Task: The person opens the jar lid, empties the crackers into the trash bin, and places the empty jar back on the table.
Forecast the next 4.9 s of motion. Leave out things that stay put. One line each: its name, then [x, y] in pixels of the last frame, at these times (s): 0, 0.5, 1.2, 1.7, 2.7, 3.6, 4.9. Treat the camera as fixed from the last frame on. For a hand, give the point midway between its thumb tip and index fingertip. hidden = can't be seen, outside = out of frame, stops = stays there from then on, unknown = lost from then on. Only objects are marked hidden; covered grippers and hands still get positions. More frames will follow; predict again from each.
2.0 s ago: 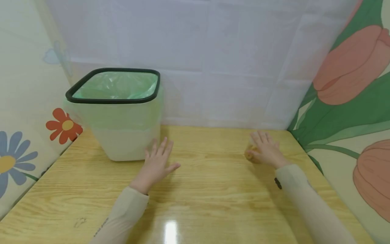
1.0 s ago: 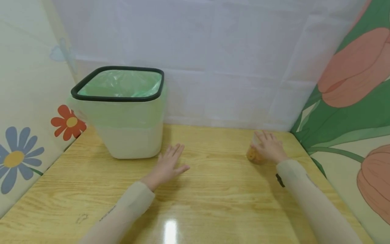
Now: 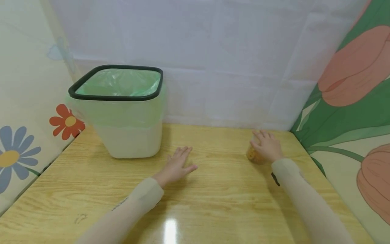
clear plastic jar with crackers: [255, 150] [255, 150] [253, 152] [251, 154] [250, 154] [247, 155] [244, 156]
clear plastic jar lid: [260, 139] [260, 139] [257, 141] [255, 142] [254, 142] [250, 143] [248, 144]
right hand: [245, 136] [245, 137] [243, 139] [242, 139] [240, 140] [237, 141] [234, 143]

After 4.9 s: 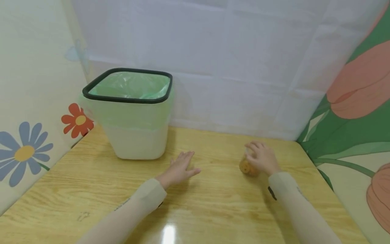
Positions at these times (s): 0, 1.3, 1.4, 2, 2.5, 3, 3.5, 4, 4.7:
clear plastic jar with crackers: [248, 163] [240, 164] [239, 164] [236, 166] [235, 166] [232, 166] [230, 167] [227, 167] [224, 168]
clear plastic jar lid: [253, 151] [244, 153] [243, 153] [239, 153] [238, 153] [236, 153] [232, 154] [230, 155] [226, 156]
right hand: [239, 149] [230, 152] [229, 151] [226, 152] [225, 153] [222, 153] [219, 154] [215, 155] [211, 153]

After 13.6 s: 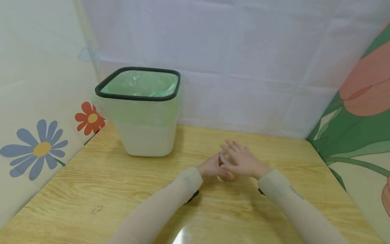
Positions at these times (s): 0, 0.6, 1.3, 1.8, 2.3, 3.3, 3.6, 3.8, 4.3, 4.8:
left hand: [226, 161] [226, 162] [226, 162] [228, 165] [228, 166] [229, 167] [229, 168] [229, 169] [227, 165] [228, 164]

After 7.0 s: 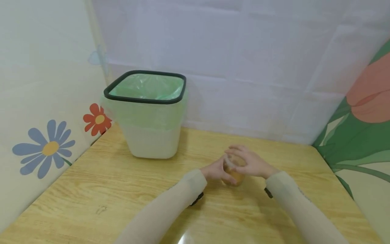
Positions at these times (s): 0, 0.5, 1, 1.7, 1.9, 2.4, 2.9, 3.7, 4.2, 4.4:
clear plastic jar lid: [235, 161] [238, 158] [243, 158] [250, 160] [251, 160] [255, 159] [259, 161] [267, 165] [271, 171] [272, 173]
right hand: [221, 159] [223, 156] [229, 157] [236, 157] [237, 158] [240, 157] [245, 158] [254, 163] [258, 169] [258, 171]

